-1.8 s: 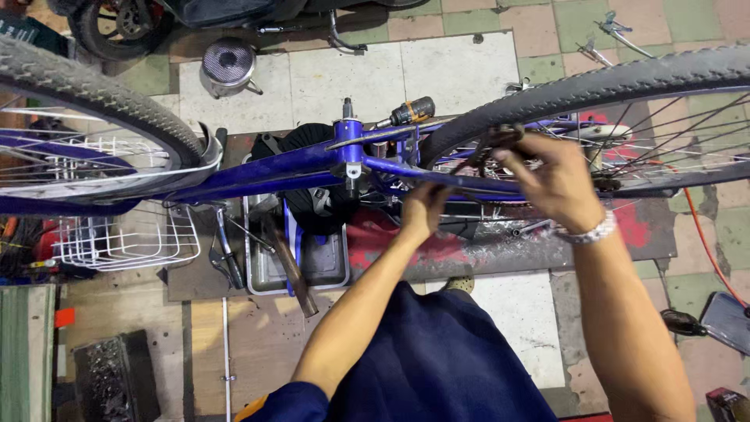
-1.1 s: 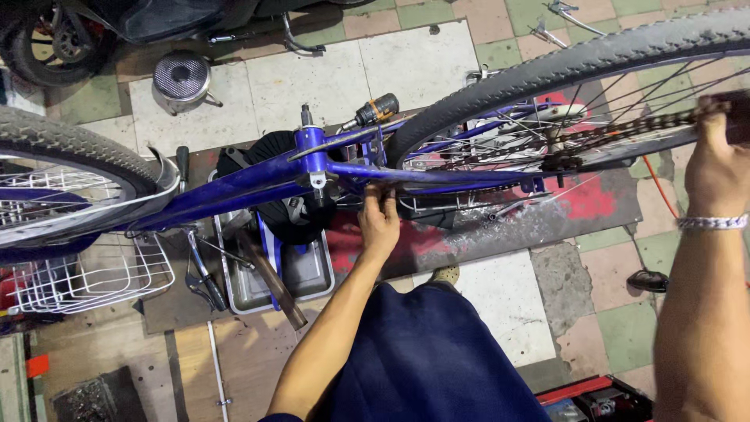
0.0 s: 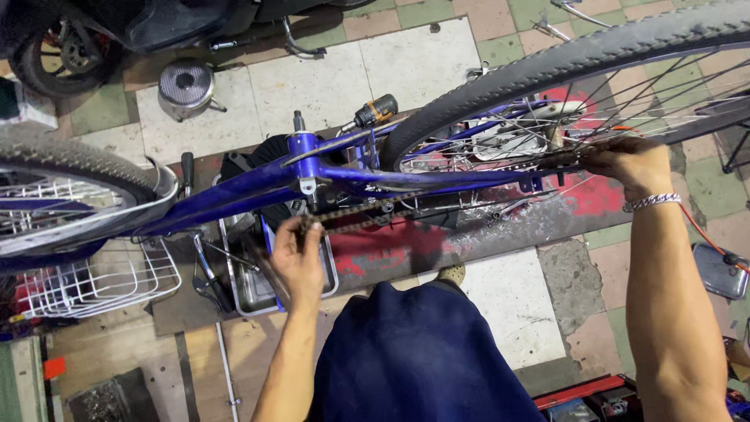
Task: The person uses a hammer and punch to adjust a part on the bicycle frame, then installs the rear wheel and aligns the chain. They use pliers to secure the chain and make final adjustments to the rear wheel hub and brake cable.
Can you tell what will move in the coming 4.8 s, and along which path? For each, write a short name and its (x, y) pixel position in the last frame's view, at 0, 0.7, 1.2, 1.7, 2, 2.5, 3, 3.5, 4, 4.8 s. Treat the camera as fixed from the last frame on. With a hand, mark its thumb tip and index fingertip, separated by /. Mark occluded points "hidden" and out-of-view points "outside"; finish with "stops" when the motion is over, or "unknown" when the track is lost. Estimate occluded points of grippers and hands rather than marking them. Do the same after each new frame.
rusty bicycle chain: (393, 207) (370, 211) (386, 220) (387, 230) (386, 234) (386, 228) (392, 221) (408, 205) (435, 200) (525, 162)
bicycle rear wheel: (568, 117) (568, 117) (568, 117) (568, 117) (568, 117) (568, 117) (568, 117) (568, 117) (568, 117) (570, 77)
left hand: (314, 226)/(306, 220) (291, 228)/(283, 220) (297, 246)/(291, 242) (302, 263)/(295, 261) (306, 262)/(300, 258) (312, 247)/(308, 241) (318, 235)/(314, 229) (344, 228)/(341, 223) (373, 217)/(369, 213) (575, 148)/(542, 149)
right hand: (595, 155)/(595, 143) (593, 196)/(589, 191) (491, 284)/(484, 279) (459, 318)/(453, 311) (455, 319)/(449, 312) (455, 302)/(450, 296) (443, 266)/(438, 259) (461, 275)/(457, 271) (587, 248)/(578, 240) outside

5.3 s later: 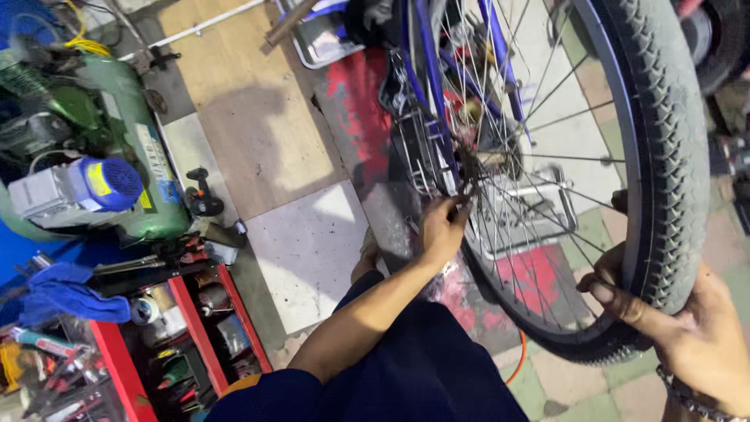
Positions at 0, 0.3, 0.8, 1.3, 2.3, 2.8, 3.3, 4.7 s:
rusty bicycle chain: (462, 188) (459, 189) (457, 200) (455, 201) (456, 201) (437, 187) (447, 195) (463, 207)
bicycle rear wheel: (545, 158) (541, 162) (557, 180) (553, 178) (554, 169) (558, 182) stops
left hand: (470, 208)/(465, 199) (458, 213)/(453, 203) (449, 212)/(446, 199) (450, 212)/(447, 200) (464, 216)/(462, 204) (461, 213)/(461, 199) (454, 205)/(454, 194) (470, 219)/(471, 215)
right hand: (604, 297)/(616, 269) (616, 299)/(628, 274) (637, 305)/(647, 265) (636, 291)/(644, 280) (644, 328)/(659, 317) (680, 335)/(708, 341) (685, 323)/(720, 340) (676, 328)/(712, 349)

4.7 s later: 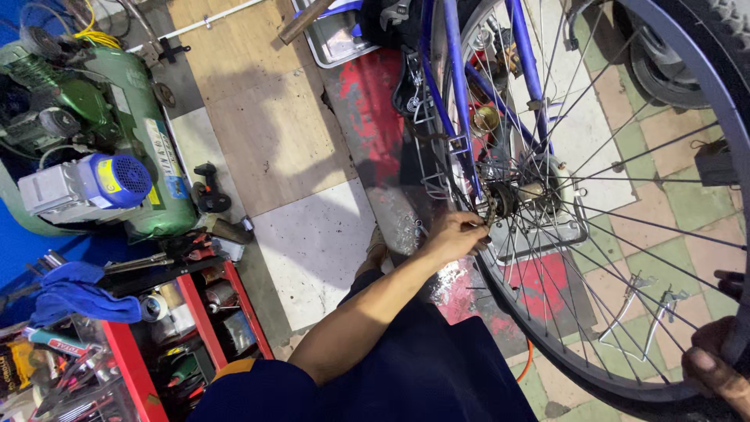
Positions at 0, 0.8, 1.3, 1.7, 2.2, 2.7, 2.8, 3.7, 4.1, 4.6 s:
rusty bicycle chain: (478, 217) (516, 213) (504, 183) (469, 180) (442, 163) (428, 153) (427, 155) (444, 168) (432, 157) (429, 145)
bicycle rear wheel: (568, 188) (569, 194) (497, 189) stops
left hand: (485, 230)/(485, 225) (552, 231)/(547, 219) (485, 208)/(500, 192) (429, 138)/(428, 136) (424, 97)/(420, 100) (418, 53)/(421, 54) (415, 57)/(416, 56) (402, 82)/(409, 82) (407, 56)/(415, 52) (398, 35)/(409, 28)
right hand: (680, 345)/(711, 366) (677, 349)/(679, 334) (528, 175)/(530, 177) (504, 164)/(501, 176) (476, 193)/(484, 202) (448, 176)/(461, 172) (448, 178)/(460, 171) (464, 201)/(472, 204) (453, 198)/(461, 199) (446, 201)/(455, 201)

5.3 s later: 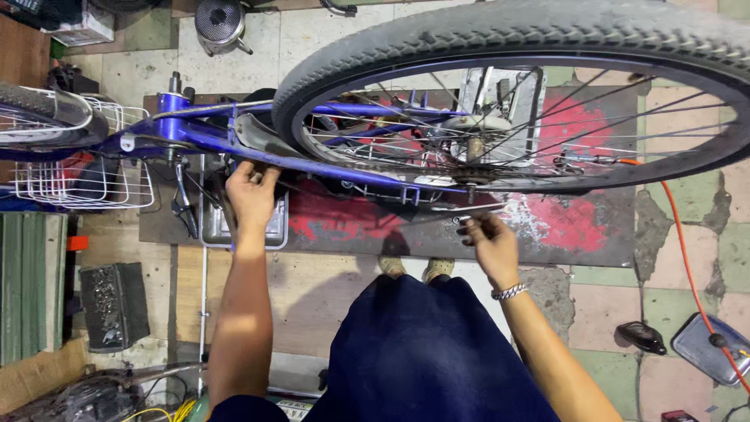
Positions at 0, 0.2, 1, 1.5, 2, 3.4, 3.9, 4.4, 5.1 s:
rusty bicycle chain: (363, 193) (307, 182) (264, 181) (206, 179) (234, 178) (266, 184) stops
left hand: (278, 165)/(273, 159) (240, 166)/(241, 165) (223, 176)/(215, 166) (195, 182)/(186, 172) (174, 178)/(163, 164) stops
right hand: (469, 223)/(468, 219) (427, 243)/(426, 239) (333, 226)/(337, 226) (313, 206)/(314, 205) (308, 182)/(302, 187) (381, 194)/(378, 193) stops

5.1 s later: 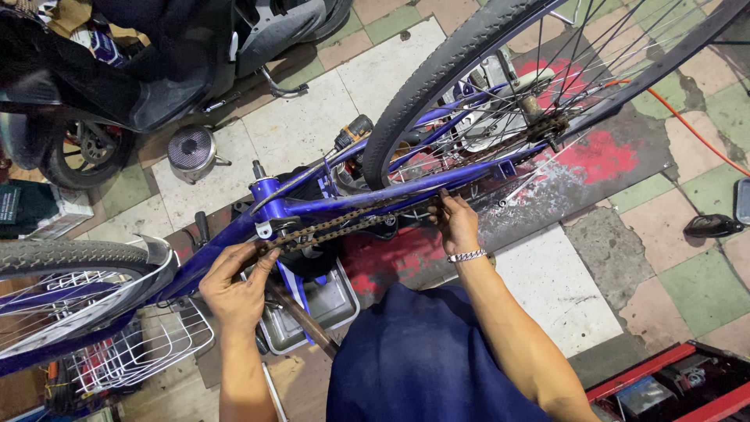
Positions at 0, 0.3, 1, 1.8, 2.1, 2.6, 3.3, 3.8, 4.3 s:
rusty bicycle chain: (375, 211) (375, 214) (372, 212) (372, 207) (403, 209) (418, 213) (379, 186) stops
left hand: (276, 253)/(262, 241) (277, 253)/(264, 243) (277, 249)/(261, 240) (271, 241)/(260, 233) (312, 269)/(311, 264) (461, 264)/(456, 261) (445, 175)/(446, 176) stops
right hand: (445, 194)/(441, 194) (445, 194)/(443, 198) (448, 190)/(449, 194) (445, 193)/(441, 193) (451, 209)/(446, 210) (540, 230)/(528, 229) (588, 212)/(574, 213) (589, 214)/(575, 217) (589, 215)/(577, 218)

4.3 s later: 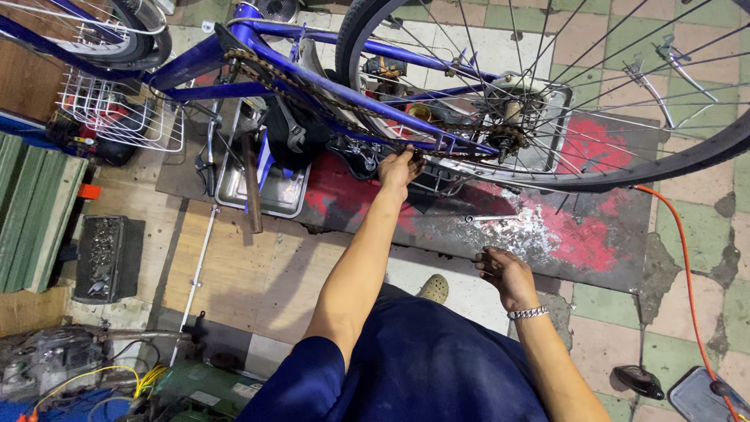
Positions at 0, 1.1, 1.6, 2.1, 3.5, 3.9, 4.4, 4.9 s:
bicycle rear wheel: (518, 96) (518, 96) (537, 82) (545, 79) (493, 100) stops
left hand: (410, 147)/(411, 152) (423, 162)/(423, 162) (508, 164)/(500, 156) (547, 134)/(532, 144) (466, 117)/(474, 96) (469, 121)/(481, 100) (459, 125)/(463, 105) (564, 164)/(584, 177)
right hand: (495, 252)/(486, 250) (544, 220)/(542, 220) outside outside (486, 139)/(477, 141) (490, 141)/(481, 145) (490, 162)/(491, 147) (526, 222)/(552, 186)

